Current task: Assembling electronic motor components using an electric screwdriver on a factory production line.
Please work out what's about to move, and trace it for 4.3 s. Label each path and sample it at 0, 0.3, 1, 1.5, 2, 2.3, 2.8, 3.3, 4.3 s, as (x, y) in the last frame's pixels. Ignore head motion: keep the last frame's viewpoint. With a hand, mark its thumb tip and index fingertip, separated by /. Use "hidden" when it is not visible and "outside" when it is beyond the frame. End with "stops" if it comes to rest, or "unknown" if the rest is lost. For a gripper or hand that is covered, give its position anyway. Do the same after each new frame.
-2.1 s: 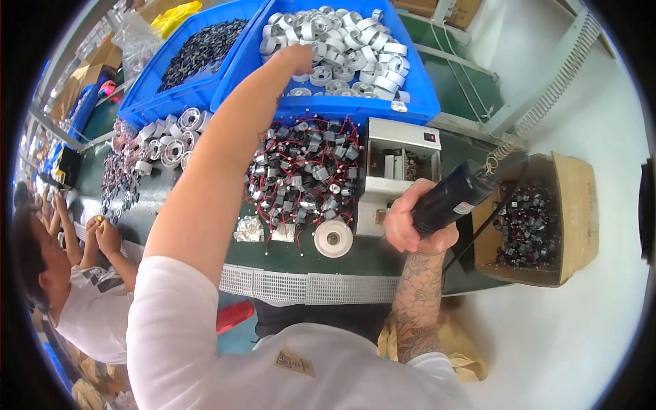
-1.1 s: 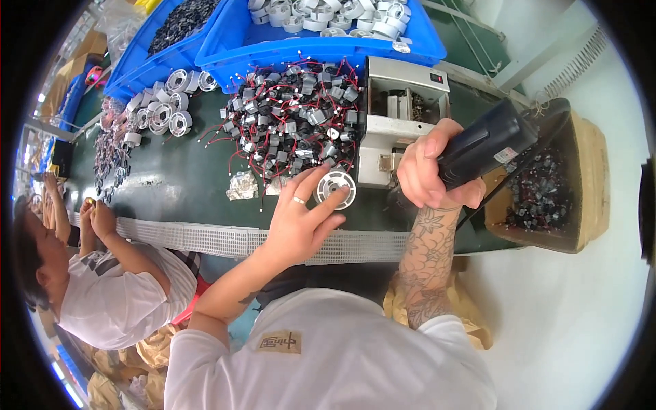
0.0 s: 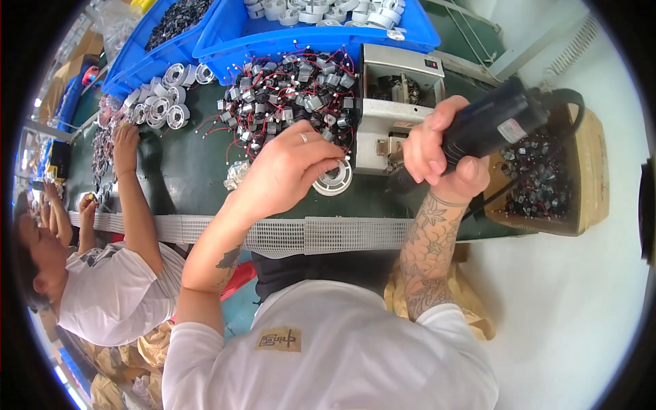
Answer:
black electric screwdriver: (484, 125) (509, 162) (491, 146) (456, 138) (420, 120) (411, 118) (474, 119) (464, 119) (474, 129)
white round plastic housing: (332, 175) (332, 175) (332, 175) (332, 172) (332, 173) (333, 173) (236, 107) hidden hidden
small motor with red wires: (334, 166) (333, 171) (331, 172) (333, 170) (334, 172) (335, 172) (234, 106) hidden hidden
left hand: (333, 163)/(334, 153) (338, 167)/(343, 160) (332, 164)/(334, 155) (334, 167)/(331, 153) (336, 169)/(333, 152) (337, 171)/(333, 153) (223, 102)/(223, 97) outside (336, 191)/(339, 150)
right hand: (481, 177)/(430, 108) (482, 178)/(477, 109) (439, 139)/(455, 109) (403, 156)/(400, 78) (347, 141)/(357, 100) (344, 142)/(347, 93) (490, 156)/(441, 81) (459, 187)/(408, 117) (471, 186)/(418, 127)

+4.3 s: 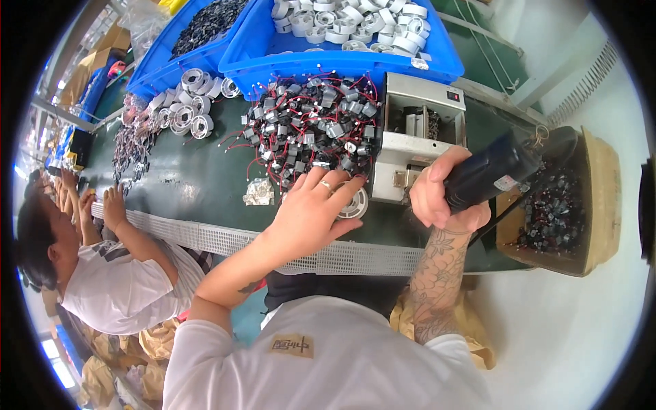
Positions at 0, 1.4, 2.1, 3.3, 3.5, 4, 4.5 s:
black electric screwdriver: (488, 172) (489, 169) (517, 190) (487, 181) (501, 197) (501, 187) (500, 190)
left hand: (351, 218)/(357, 179) (345, 219)/(346, 208) (349, 221)/(346, 200) (348, 195)/(346, 182) (351, 196)/(350, 183) unknown
right hand: (480, 229)/(434, 167) (486, 221)/(432, 155) (454, 183)/(481, 150) (434, 197)/(443, 152) (456, 197)/(465, 142) (458, 175)/(475, 142) (468, 182)/(477, 138)

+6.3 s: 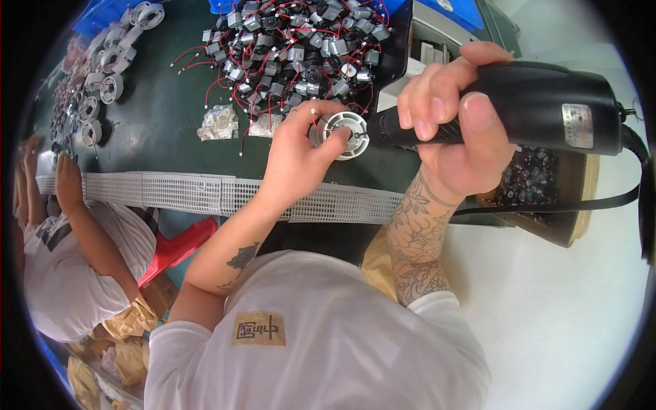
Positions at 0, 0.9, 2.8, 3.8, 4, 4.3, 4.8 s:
black electric screwdriver: (518, 108) (508, 116) (516, 109) (518, 112) (528, 119) (522, 117) (532, 127)
white round plastic housing: (345, 135) (344, 137) (154, 30) stops
white round plastic housing: hidden hidden hidden hidden outside outside (340, 132)
right hand: (489, 116)/(468, 43) (448, 115)/(451, 51) (504, 133)/(480, 69) (491, 146)/(469, 86) (505, 152)/(475, 88) (503, 159)/(469, 88) (517, 171)/(483, 95)

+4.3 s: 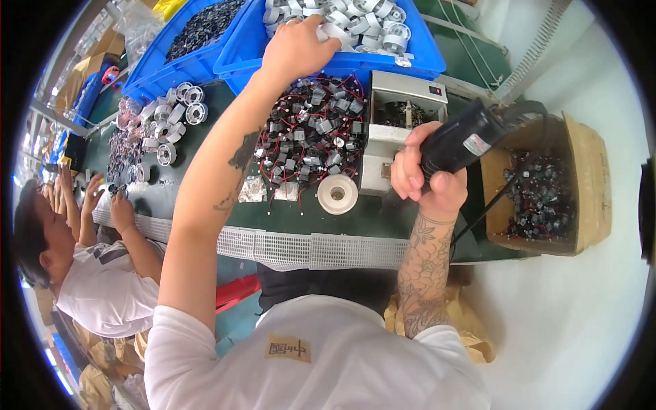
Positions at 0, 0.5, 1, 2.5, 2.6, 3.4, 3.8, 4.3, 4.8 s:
black electric screwdriver: (457, 141) (466, 146) (466, 147) (497, 174) (499, 174) (506, 183) (488, 166) (467, 176) (427, 151)
white round plastic housing: (332, 35) (335, 191) stops
small motor with red wires: hidden hidden hidden (331, 158) (325, 141) (337, 192) stops
left hand: (334, 42)/(321, 19) (340, 206)/(347, 160) (330, 203)/(349, 168) (327, 146)/(325, 140) (321, 134)/(320, 129) (342, 184)/(340, 175) (337, 186)/(334, 171) (342, 190)/(347, 176) (336, 191)/(333, 174)
right hand: (442, 184)/(409, 135) (458, 190)/(419, 137) (455, 190)/(414, 135) (476, 209)/(453, 144) (475, 209)/(453, 143) (459, 173)/(477, 138) (440, 161)/(456, 132) (426, 191)/(420, 125) (396, 164)/(382, 107)

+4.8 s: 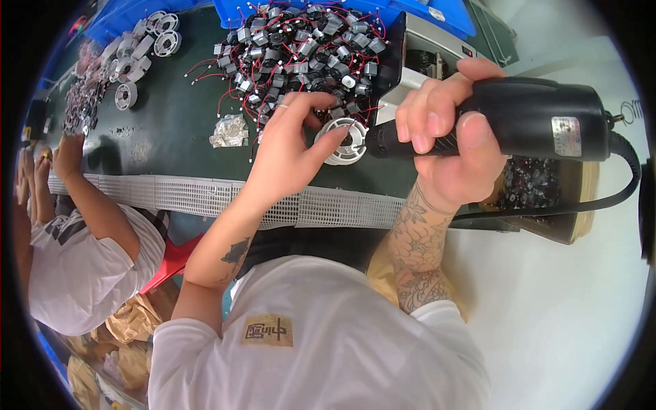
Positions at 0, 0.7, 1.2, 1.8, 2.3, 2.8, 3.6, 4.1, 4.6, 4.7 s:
black electric screwdriver: (512, 121) (515, 133) (511, 134) (500, 121) (480, 119) (481, 109) (522, 112) (506, 102) (526, 115) (527, 117)
white round plastic housing: hidden hidden hidden hidden hidden hidden hidden hidden (368, 46) (361, 118)
left hand: (340, 138)/(337, 117) (350, 159)/(349, 150) (348, 162)/(351, 151) (347, 167)/(342, 133) (346, 163)/(344, 130) (347, 163)/(345, 129) outside outside (370, 61)/(370, 19) (360, 147)/(369, 113)
right hand: (480, 125)/(457, 52) (497, 148)/(469, 55) (478, 150)/(460, 58) (471, 129)/(454, 54) (427, 118)/(430, 56) (406, 104)/(418, 52) (511, 157)/(473, 82) (493, 143)/(453, 82) (516, 156)/(477, 91) (518, 160)/(479, 95)

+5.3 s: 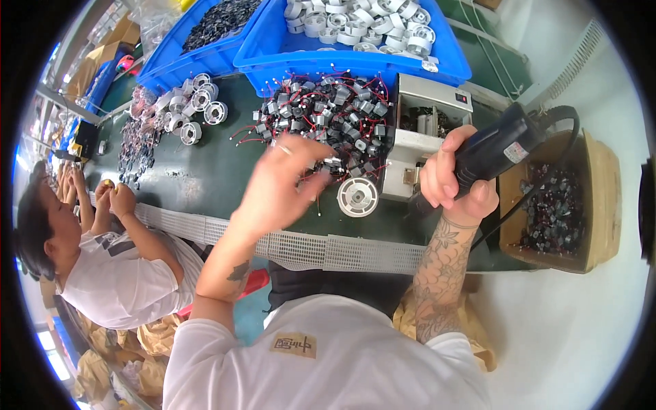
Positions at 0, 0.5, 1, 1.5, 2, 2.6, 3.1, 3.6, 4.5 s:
black electric screwdriver: (490, 151) (492, 151) (493, 148) (525, 186) (513, 182) (472, 158) (447, 148) (449, 143) (442, 143)
small motor with red wires: hidden (299, 110) (363, 192) (355, 195) (357, 194) stops
left hand: (324, 181)/(333, 153) (295, 109)/(293, 107) (344, 193)/(350, 193) (323, 190)/(338, 183) (348, 192)/(337, 180) (361, 192)/(359, 177) stops
right hand: (489, 193)/(445, 138) (489, 192)/(443, 134) (487, 192)/(441, 135) (476, 181)/(491, 143) (467, 173)/(485, 146) (418, 175)/(423, 110) (381, 166)/(390, 119) (387, 161)/(391, 111) (374, 164)/(382, 124)

